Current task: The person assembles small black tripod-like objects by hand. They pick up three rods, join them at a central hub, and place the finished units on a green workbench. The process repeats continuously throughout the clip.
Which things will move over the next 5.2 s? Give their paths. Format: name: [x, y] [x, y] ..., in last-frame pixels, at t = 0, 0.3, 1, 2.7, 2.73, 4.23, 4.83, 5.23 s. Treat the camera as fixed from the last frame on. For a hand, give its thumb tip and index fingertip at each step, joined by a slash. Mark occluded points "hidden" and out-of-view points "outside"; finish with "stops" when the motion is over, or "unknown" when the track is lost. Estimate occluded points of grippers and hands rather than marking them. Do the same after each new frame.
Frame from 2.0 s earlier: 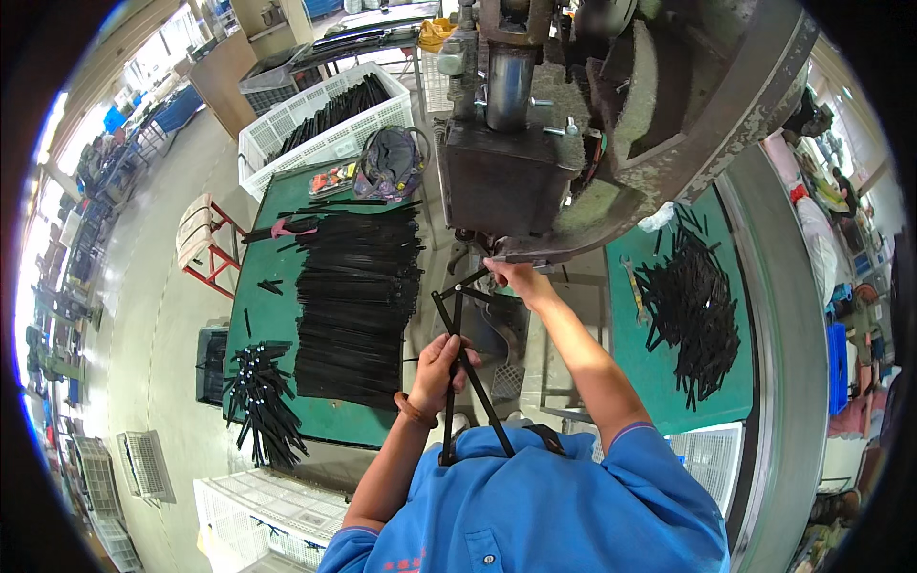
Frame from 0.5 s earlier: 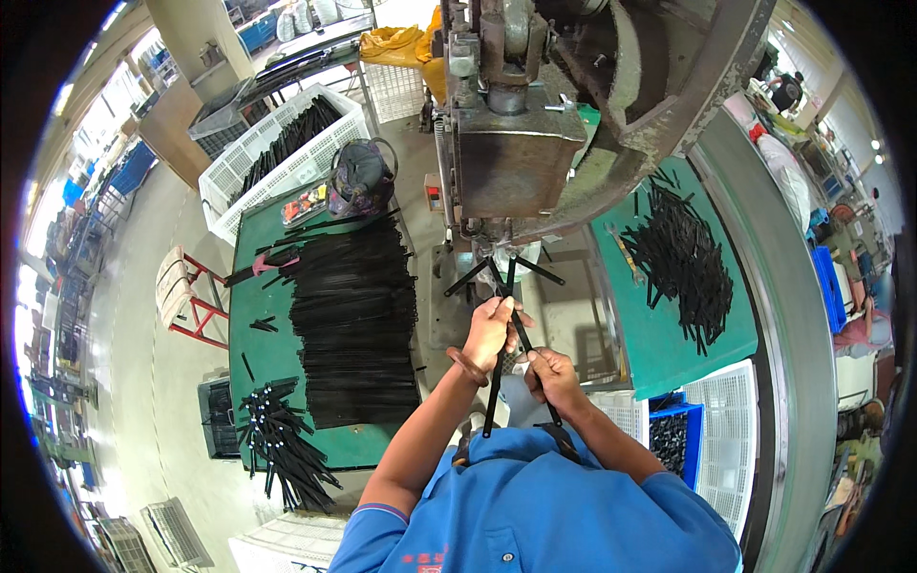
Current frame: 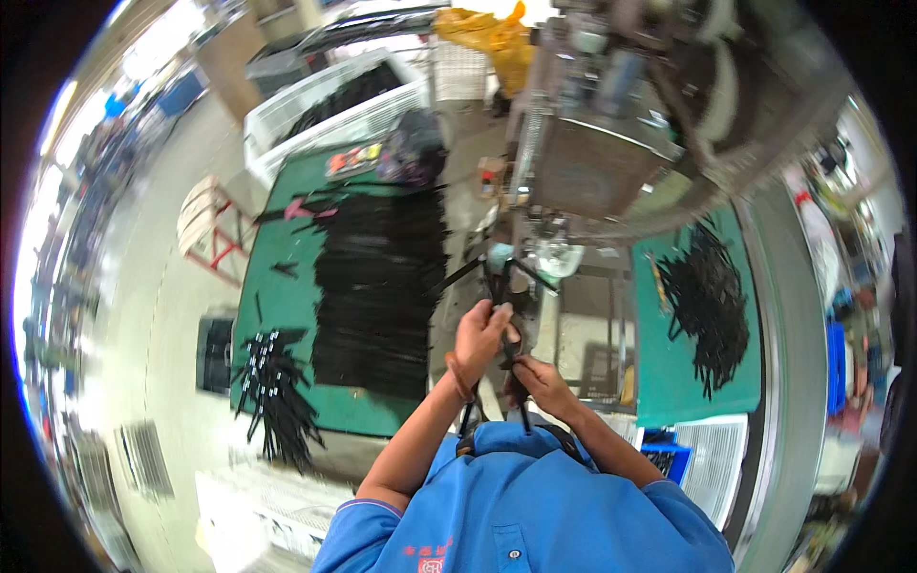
black crossed metal strip assembly: [500, 307] [284, 406] [274, 398] hidden hidden hidden hidden hidden
left hand: [498, 309]/[500, 316] [294, 399]/[288, 405] [281, 401]/[264, 386] [522, 290]/[530, 292] [519, 290]/[527, 292] [516, 322]/[507, 302] [518, 323]/[529, 325] [523, 288]/[532, 286]
right hand: [518, 366]/[506, 367] [444, 372]/[445, 358] [437, 362]/[440, 356] [541, 260]/[539, 251] [532, 266]/[528, 257] [558, 327]/[552, 302] [555, 325]/[550, 297] [560, 353]/[553, 324]

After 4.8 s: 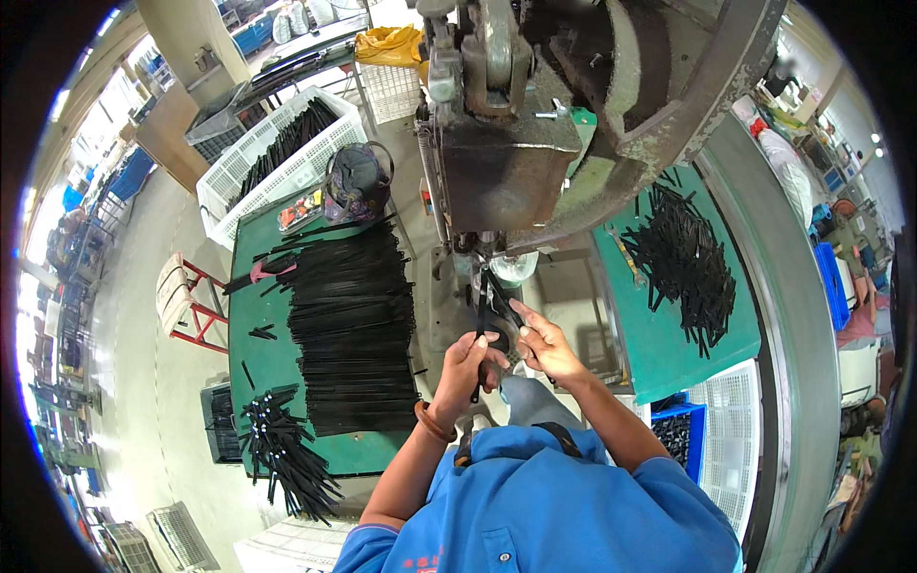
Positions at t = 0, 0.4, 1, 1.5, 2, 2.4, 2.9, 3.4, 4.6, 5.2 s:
black crossed metal strip assembly: [490, 315] [489, 311] [487, 326] [482, 327] [480, 322] [473, 336] [472, 337] [478, 338] [487, 321] [489, 321]
short black metal strip: hidden hidden hidden hidden hidden hidden hidden hidden [547, 298] [565, 333]
left hand: [484, 339]/[496, 338] [481, 304]/[491, 297] [481, 309]/[487, 317] [478, 314]/[485, 322] [475, 313]/[482, 318] [469, 314]/[477, 319] [460, 319]/[466, 325] [464, 320]/[470, 324] [482, 309]/[490, 318] [490, 311]/[495, 315]
right hand: [523, 331]/[512, 304] [533, 358]/[521, 330] [545, 331]/[527, 319] [497, 247]/[498, 238] [481, 260]/[488, 259] [539, 265]/[542, 267] [703, 303]/[707, 302] [681, 302]/[682, 298] [530, 291]/[536, 290] [560, 332]/[564, 335]

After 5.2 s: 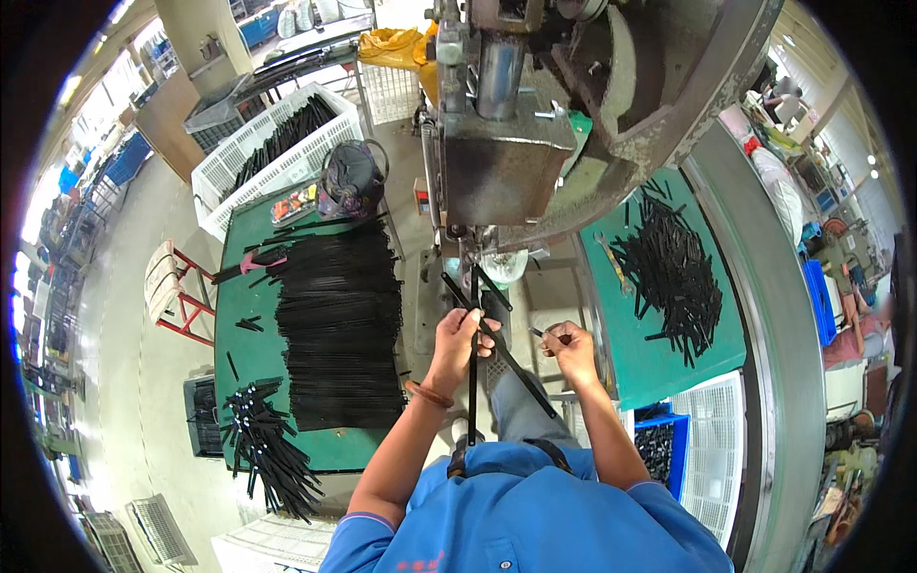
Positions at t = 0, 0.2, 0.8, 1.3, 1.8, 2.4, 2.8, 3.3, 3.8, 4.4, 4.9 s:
black crossed metal strip assembly: [476, 321] [476, 322] [476, 319] [398, 378] [402, 378] [392, 390] [412, 375] [492, 319] [491, 321] [489, 319] [400, 396]
short black metal strip: [494, 289] [495, 288] [501, 271] [404, 325] [407, 324] [397, 337] [423, 321] [524, 277] [528, 290] [525, 287] [391, 326]
short black metal strip: [550, 337] [559, 333] [548, 308] [491, 275] [472, 265] [468, 262] [468, 262] hidden hidden hidden hidden
left hand: [477, 311]/[482, 316] [477, 310]/[481, 316] [474, 305]/[479, 315] [390, 365]/[398, 367] [394, 366]/[402, 372] [385, 378]/[393, 380] [405, 363]/[412, 370] [491, 306]/[497, 311] [493, 313]/[498, 319] [494, 313]/[496, 320] [396, 372]/[397, 371]
right hand: [545, 336]/[549, 339] [556, 332]/[561, 340] [545, 313]/[552, 317] [484, 277]/[494, 277] [471, 279]/[477, 285] [483, 272]/[486, 277] [477, 256]/[478, 264] [517, 370]/[518, 373] [503, 371]/[510, 376] [498, 369]/[505, 375] [443, 400]/[443, 398]

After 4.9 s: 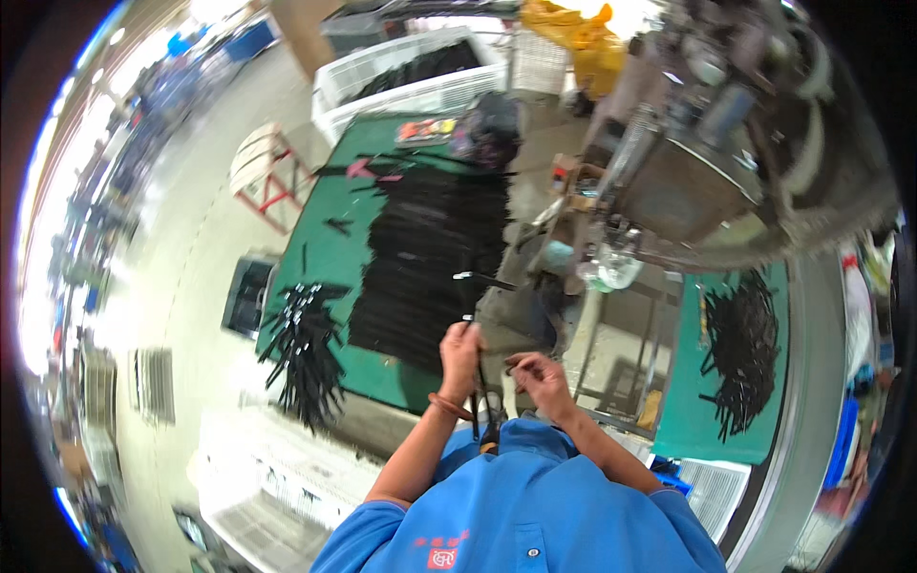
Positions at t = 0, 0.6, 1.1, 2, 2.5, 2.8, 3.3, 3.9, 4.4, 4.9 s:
black crossed metal strip assembly: [471, 351] [318, 388] [318, 390] [348, 402] [310, 382] [300, 355] [307, 349] hidden hidden hidden
black crossed metal strip assembly: hidden hidden hidden hidden hidden hidden hidden hidden [457, 356] [545, 331]
left hand: [478, 327]/[478, 326] [329, 383]/[320, 370] [324, 394]/[314, 376] [345, 407]/[341, 383] [312, 355]/[314, 350] [306, 334]/[304, 335] [313, 344]/[305, 336] [449, 374]/[444, 368] [430, 364]/[414, 351] [514, 350]/[512, 347]
right hand: [514, 371]/[515, 370] [436, 339]/[441, 340] [387, 363]/[389, 359] [381, 373]/[386, 368] [460, 327]/[465, 322] [457, 322]/[457, 317] [468, 345]/[468, 340] [477, 358]/[482, 354] [473, 334]/[480, 331] [607, 302]/[610, 302]

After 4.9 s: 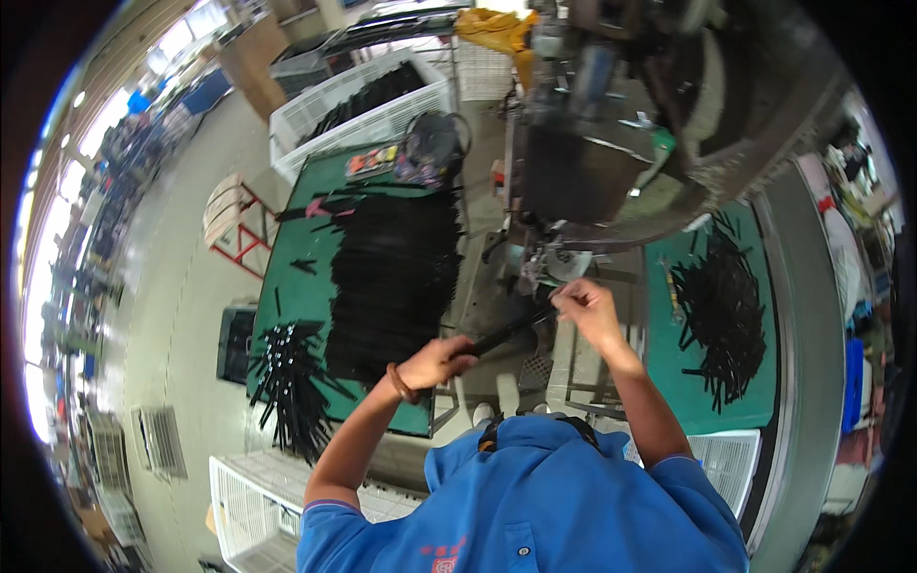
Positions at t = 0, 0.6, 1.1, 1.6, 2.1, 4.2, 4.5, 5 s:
black crossed metal strip assembly: [499, 335] [518, 303] [519, 311] [529, 310] [530, 310] [524, 307] [522, 306] [513, 312]
left hand: [472, 358]/[470, 355] [522, 290]/[520, 296] [525, 297]/[524, 304] [534, 305]/[530, 307] [516, 329]/[519, 328] [522, 297]/[529, 307] [521, 299]/[527, 307] [509, 297]/[516, 306]
right hand: [556, 297]/[559, 296] [598, 306]/[599, 305] [561, 265]/[564, 264] [579, 252]/[576, 254] [541, 274]/[541, 277] [551, 240]/[558, 229] [543, 260]/[541, 256] [524, 249]/[528, 247]

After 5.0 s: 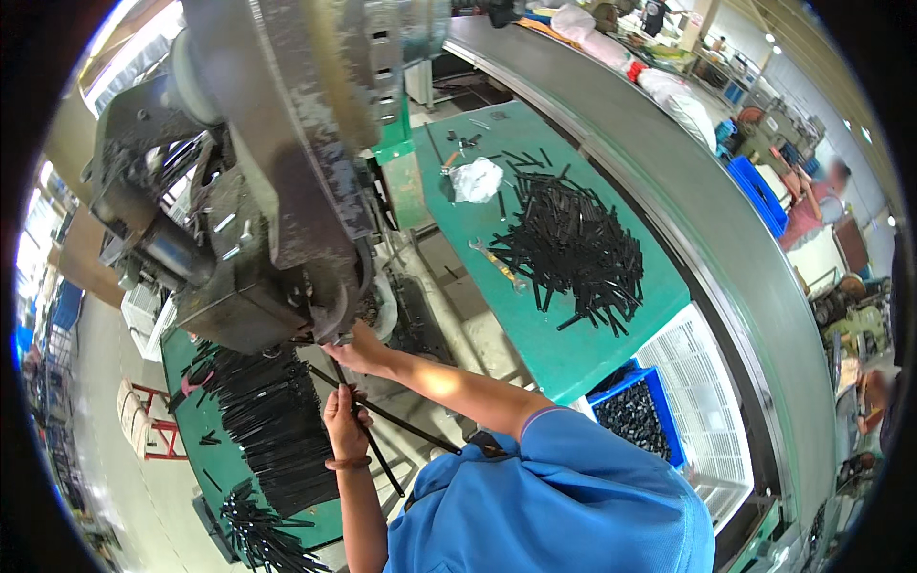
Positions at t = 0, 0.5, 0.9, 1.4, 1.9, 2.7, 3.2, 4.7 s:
black crossed metal strip assembly: [351, 397] [351, 403] [351, 407] [348, 405] [357, 391] [355, 389] [352, 392] [325, 462]
short black metal strip: hidden hidden hidden [577, 304] [357, 352] [353, 344] [358, 359] [311, 418]
short black metal strip: hidden hidden hidden [587, 298] [355, 355] [331, 363] [395, 393] [301, 381]
left hand: [339, 388]/[351, 390] [336, 388]/[347, 391] [335, 395]/[344, 395] [336, 394]/[344, 393] [347, 385]/[363, 384] [350, 380]/[364, 384] [348, 381]/[362, 386] [313, 454]/[327, 451]
right hand: [324, 341]/[327, 336] [492, 252]/[502, 247] [553, 283]/[561, 279] [577, 297]/[568, 299] [373, 358]/[381, 366] [364, 354]/[366, 361] [428, 377]/[424, 391] [346, 385]/[355, 387]

